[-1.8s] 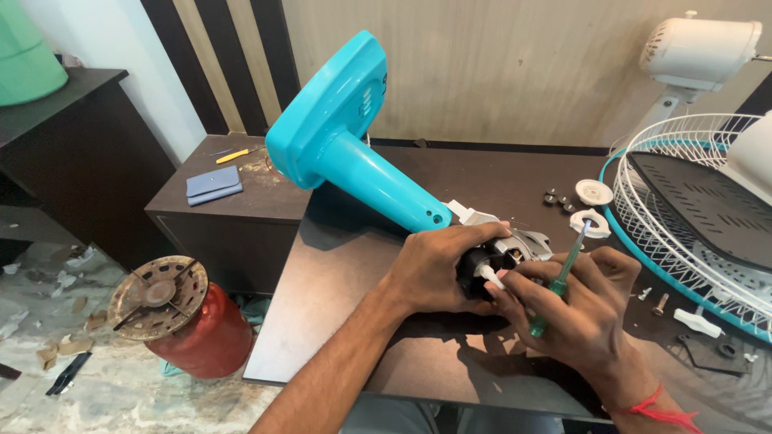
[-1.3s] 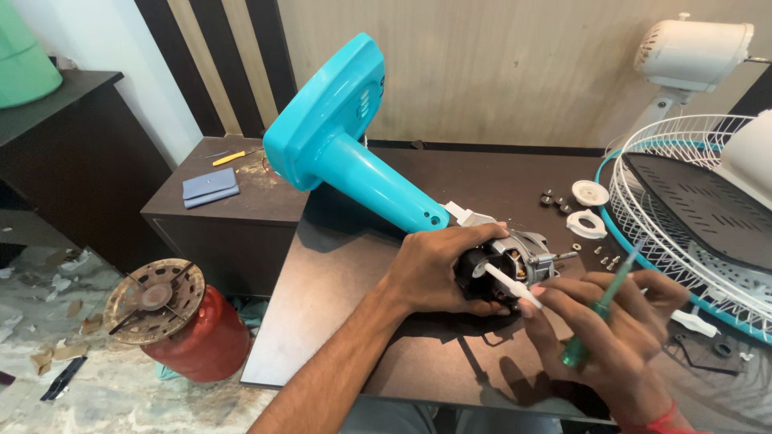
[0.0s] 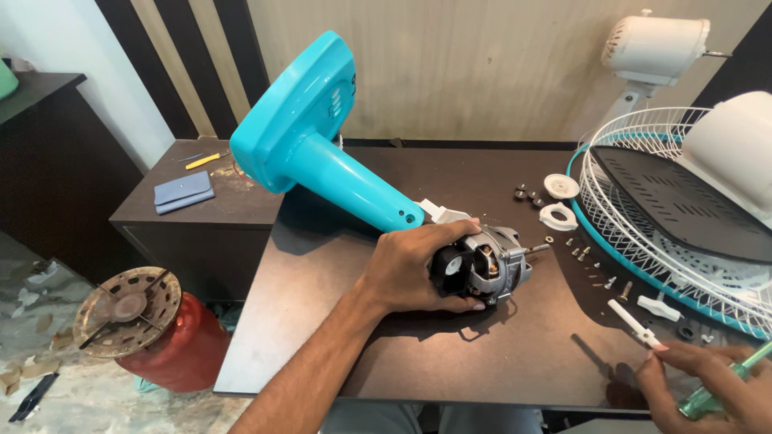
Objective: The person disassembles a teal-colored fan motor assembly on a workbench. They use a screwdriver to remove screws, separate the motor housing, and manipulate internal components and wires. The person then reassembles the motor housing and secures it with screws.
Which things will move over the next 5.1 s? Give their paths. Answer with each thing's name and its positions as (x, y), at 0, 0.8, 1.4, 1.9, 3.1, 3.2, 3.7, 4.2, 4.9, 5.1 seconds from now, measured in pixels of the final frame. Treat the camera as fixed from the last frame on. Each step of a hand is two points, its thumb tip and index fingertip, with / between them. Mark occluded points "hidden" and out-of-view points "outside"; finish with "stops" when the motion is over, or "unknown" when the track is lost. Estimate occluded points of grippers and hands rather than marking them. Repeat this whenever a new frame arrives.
green screwdriver: (730, 379) (732, 378) (716, 397) (555, 288) (470, 311) (471, 310) (488, 323) (548, 309) (675, 354) (721, 352)
white plastic oscillation shaft: (636, 325) (635, 328) (625, 337) stops
small cream plastic gear: (454, 265) (454, 265) (454, 265) (454, 265) (457, 271) (458, 272) (483, 310) (549, 310) (659, 347) (698, 341)
left hand: (478, 308)/(475, 226) (479, 309)/(475, 227) (476, 308)/(472, 227) (474, 304)/(473, 225) (470, 294)/(471, 223) (469, 296)/(470, 223) (469, 303)/(471, 225) stops
right hand: (650, 381)/(652, 365) (650, 360)/(663, 359) (637, 334)/(654, 326) (484, 300)/(497, 279) (458, 326)/(456, 302) (459, 324)/(457, 302) (490, 333)/(506, 329) (565, 332)/(554, 296) (658, 363)/(658, 339) (684, 363)/(697, 331)

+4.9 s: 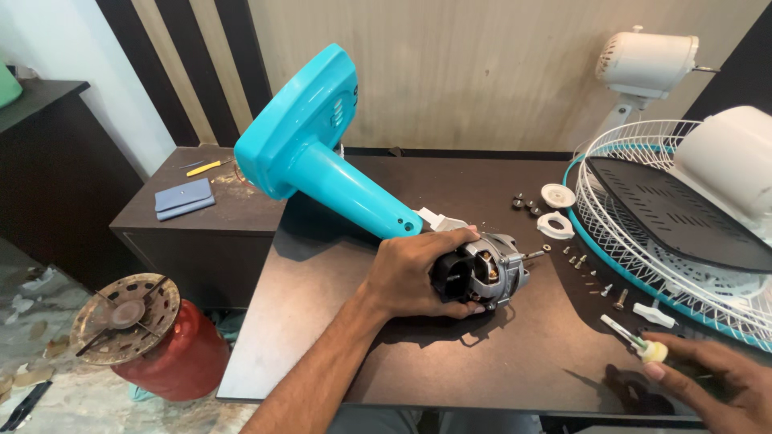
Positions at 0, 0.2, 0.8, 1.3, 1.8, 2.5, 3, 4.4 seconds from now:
green screwdriver: (669, 359) (714, 357) (682, 324) hidden hidden (608, 269) (580, 265) (524, 274)
small cream plastic gear: (654, 352) (692, 346) (659, 321) (601, 302) (593, 298) stops
left hand: (477, 309)/(474, 233) (475, 309)/(474, 234) (473, 309)/(473, 232) (472, 308)/(471, 231) (473, 306)/(471, 229) (474, 306)/(472, 229) (473, 308)/(471, 231) (431, 297)/(463, 231)
right hand: (653, 368)/(652, 344) (678, 368)/(691, 336) (658, 342)/(651, 311) (615, 312)/(588, 288) (603, 305)/(606, 294) (629, 303)/(595, 258) (565, 330)/(587, 250) (487, 314)/(517, 259)

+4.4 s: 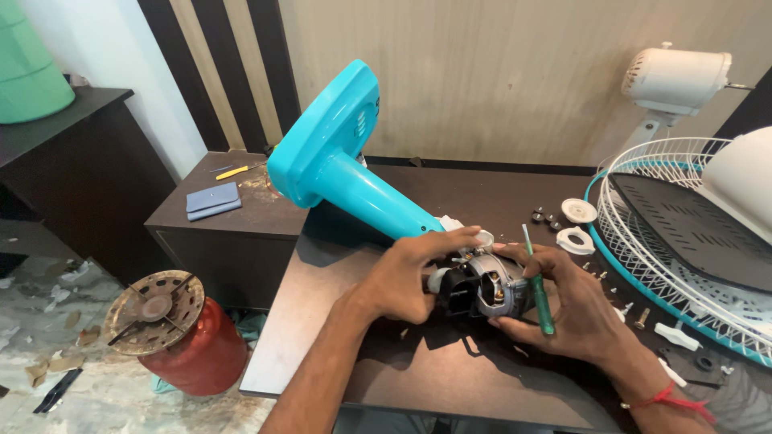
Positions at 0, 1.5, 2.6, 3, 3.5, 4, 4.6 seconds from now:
teal fan base: (340, 164) (322, 174) (363, 192) (361, 178) stops
metal fan motor assembly: (487, 286) (514, 278) (514, 261) (507, 254) (491, 237) (473, 219) (470, 218)
green screwdriver: (538, 285) (555, 260) (597, 249) (569, 246) (544, 221) (526, 204) (544, 209)
left hand: (444, 302)/(478, 239) (349, 209)/(303, 194) (374, 204)/(293, 186) (455, 241)/(446, 197) (484, 242)/(467, 206) (467, 221)/(456, 169) (474, 230)/(475, 196)
right hand: (499, 322)/(531, 269) (541, 283)/(545, 248) (566, 264)/(569, 235) (545, 273)/(550, 244) (534, 248)/(526, 222) (510, 221)/(504, 191) (525, 223)/(525, 196)

